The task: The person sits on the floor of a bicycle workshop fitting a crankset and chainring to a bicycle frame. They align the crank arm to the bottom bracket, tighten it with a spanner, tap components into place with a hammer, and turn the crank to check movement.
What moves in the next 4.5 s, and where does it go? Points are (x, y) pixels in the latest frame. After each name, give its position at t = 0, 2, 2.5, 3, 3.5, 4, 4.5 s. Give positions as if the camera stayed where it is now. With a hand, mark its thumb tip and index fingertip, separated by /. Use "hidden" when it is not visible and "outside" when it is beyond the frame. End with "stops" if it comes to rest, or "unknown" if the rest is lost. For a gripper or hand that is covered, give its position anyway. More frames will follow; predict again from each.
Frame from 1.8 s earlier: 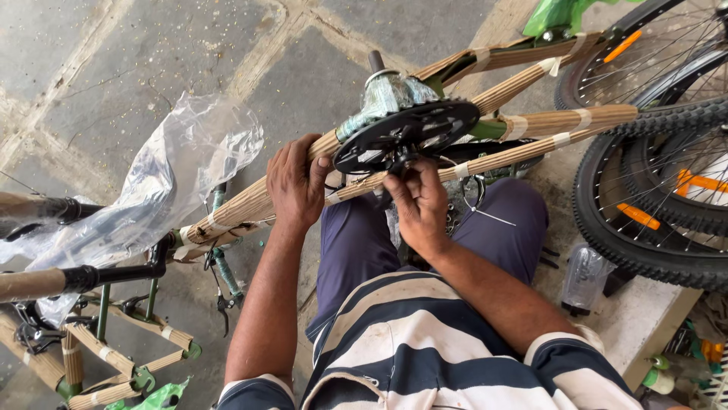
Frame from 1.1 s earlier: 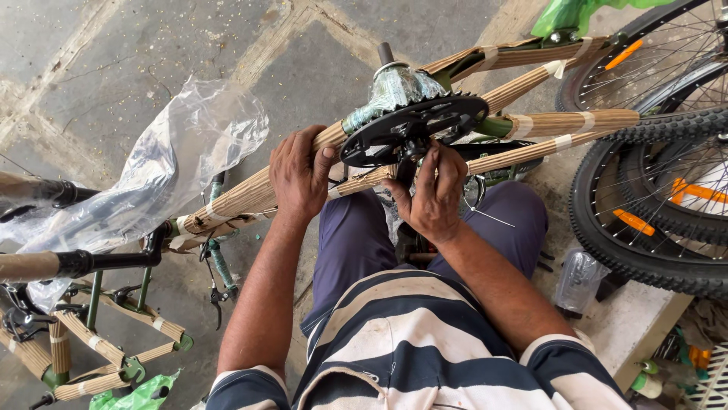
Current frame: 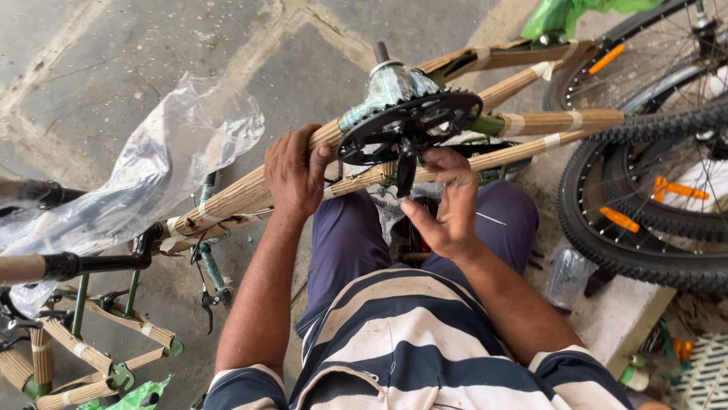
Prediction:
small jar with green lid: hidden (630, 387) (630, 387) (662, 393) (699, 400) (448, 382) (346, 270)
left hand: (328, 144)/(317, 130) (248, 207)/(250, 191) (387, 310)/(388, 290) (387, 318)/(386, 294) (440, 340)/(439, 314) (446, 387)/(445, 345) (349, 272)/(350, 236)
right hand: (407, 204)/(438, 176) (489, 369)/(523, 379) (512, 376)/(540, 382) (606, 355)/(670, 376) (703, 390)/outside (476, 351)/(481, 317) (416, 292)/(434, 241)

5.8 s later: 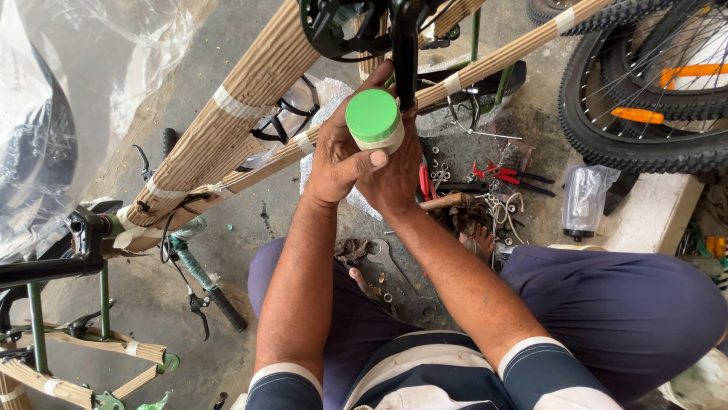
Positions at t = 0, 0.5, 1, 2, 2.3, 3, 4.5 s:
small jar with green lid: (374, 121) (379, 123) (376, 120) (433, 186) (483, 185) (526, 232) (526, 232)
dirty brown rag: (353, 251) (353, 251) (353, 251) (353, 251) (361, 244) (381, 229) hidden
left hand: (381, 159)/(385, 88) (386, 163)/(383, 84) (383, 161)/(382, 82) (431, 204)/(425, 149) (409, 218)/(391, 180) (389, 218)/(384, 206) (427, 222)/(414, 206)
right hand: (352, 144)/(388, 105) (388, 165)/(419, 118) (377, 159)/(425, 113) (441, 195)/(467, 150) (467, 178)/(511, 147) (396, 219)/(405, 190) (504, 134)/(523, 126)

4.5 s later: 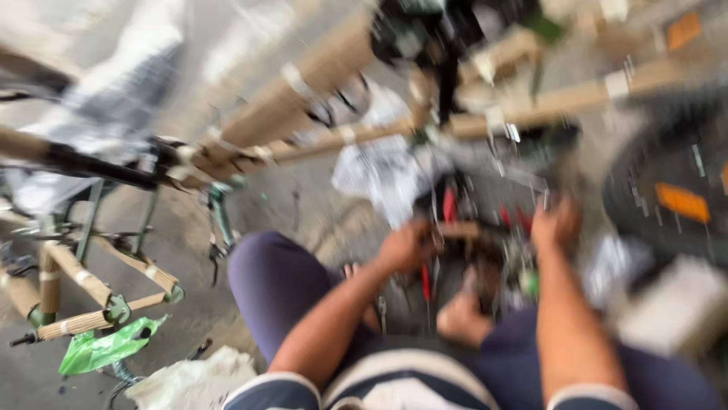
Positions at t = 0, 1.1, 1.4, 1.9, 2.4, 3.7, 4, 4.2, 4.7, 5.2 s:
wooden-handled hammer: (457, 230) (457, 230) (444, 234) (367, 217) stops
left hand: (440, 245)/(434, 228) (428, 247)/(432, 257) (432, 249)/(436, 259) (426, 255)/(428, 261) (453, 243)/(449, 250) (172, 151)/(142, 116) (22, 147)/outside unknown
right hand: (540, 186)/(561, 184) (491, 250)/(503, 234) (451, 239)/(458, 242) (488, 251)/(489, 238) (491, 274)/(495, 260) (421, 264)/(422, 260) (422, 268)/(424, 264) (420, 266)/(423, 262) (436, 259)/(433, 259) (418, 285)/(417, 280)

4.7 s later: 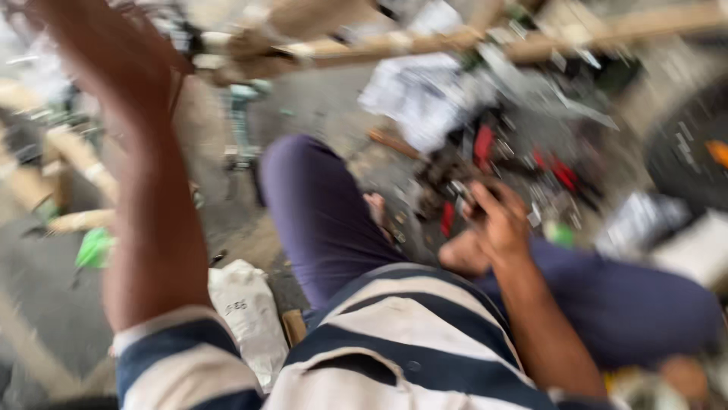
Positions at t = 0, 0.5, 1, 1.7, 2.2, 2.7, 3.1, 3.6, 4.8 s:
silver cotter pin: (461, 190) (448, 208) (442, 207) (442, 207) (448, 195) (468, 176) outside outside outside
left hand: (225, 39)/outside (443, 214)/(446, 199) (439, 215)/(441, 200) (437, 216)/(439, 202) (443, 192)/(443, 192) (434, 164)/(432, 180) (452, 63)/(449, 91) outside outside
right hand: (477, 188)/(474, 188) (455, 211)/(455, 207) (451, 212)/(451, 203) (449, 211)/(444, 207) (454, 202)/(455, 196) (472, 186)/(474, 179) (610, 9)/(611, 5) outside outside

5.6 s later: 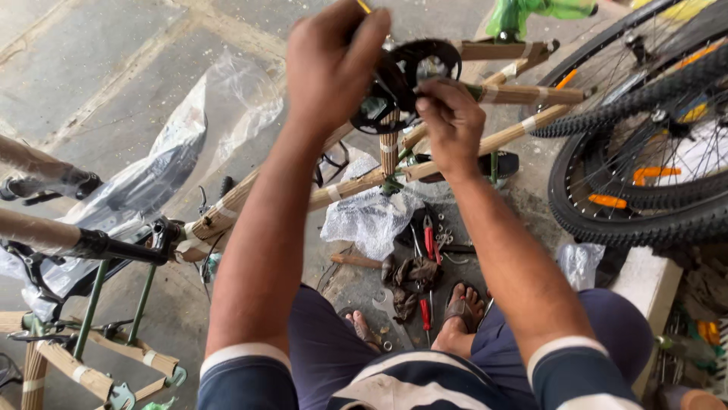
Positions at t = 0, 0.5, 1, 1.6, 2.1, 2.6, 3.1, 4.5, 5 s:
black crankset with chainring: (404, 85) (416, 76) (429, 67) (430, 66) (419, 84) (417, 85) (406, 86) stops
wooden-handled hammer: (362, 262) (362, 262) (362, 262) (390, 273) (509, 128) (498, 137) (487, 113) (595, 80) (481, 111)

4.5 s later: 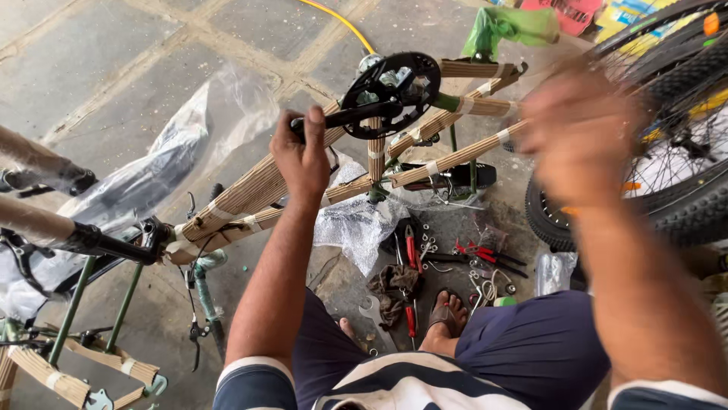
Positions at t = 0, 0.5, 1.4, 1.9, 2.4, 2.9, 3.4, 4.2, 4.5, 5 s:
wooden-handled hammer: (552, 91) (459, 120) (394, 309) stops
small metal nut: hidden hidden (360, 248) hidden hidden hidden hidden hidden (384, 105) hidden
small metal washer: hidden hidden (365, 252) (369, 252) (412, 118) (409, 106) hidden hidden hidden hidden
left hand: (315, 112)/(313, 131) (294, 105)/(305, 132) (330, 224)/(369, 220) (343, 238)/(380, 239) (370, 241)/(377, 251) (374, 242)/(380, 249) (373, 242)/(377, 250) (372, 131)/(365, 129) (384, 105)/(374, 99) (388, 119)/(392, 103)
right hand: (550, 84)/(545, 67) (451, 163)/(459, 156) (385, 244)/(382, 238) (377, 270)/(367, 265) (416, 120)/(420, 110) (413, 108)/(412, 106) (447, 100)/(436, 107) (444, 115)/(431, 107) (441, 114)/(425, 112) (439, 119)/(426, 116)

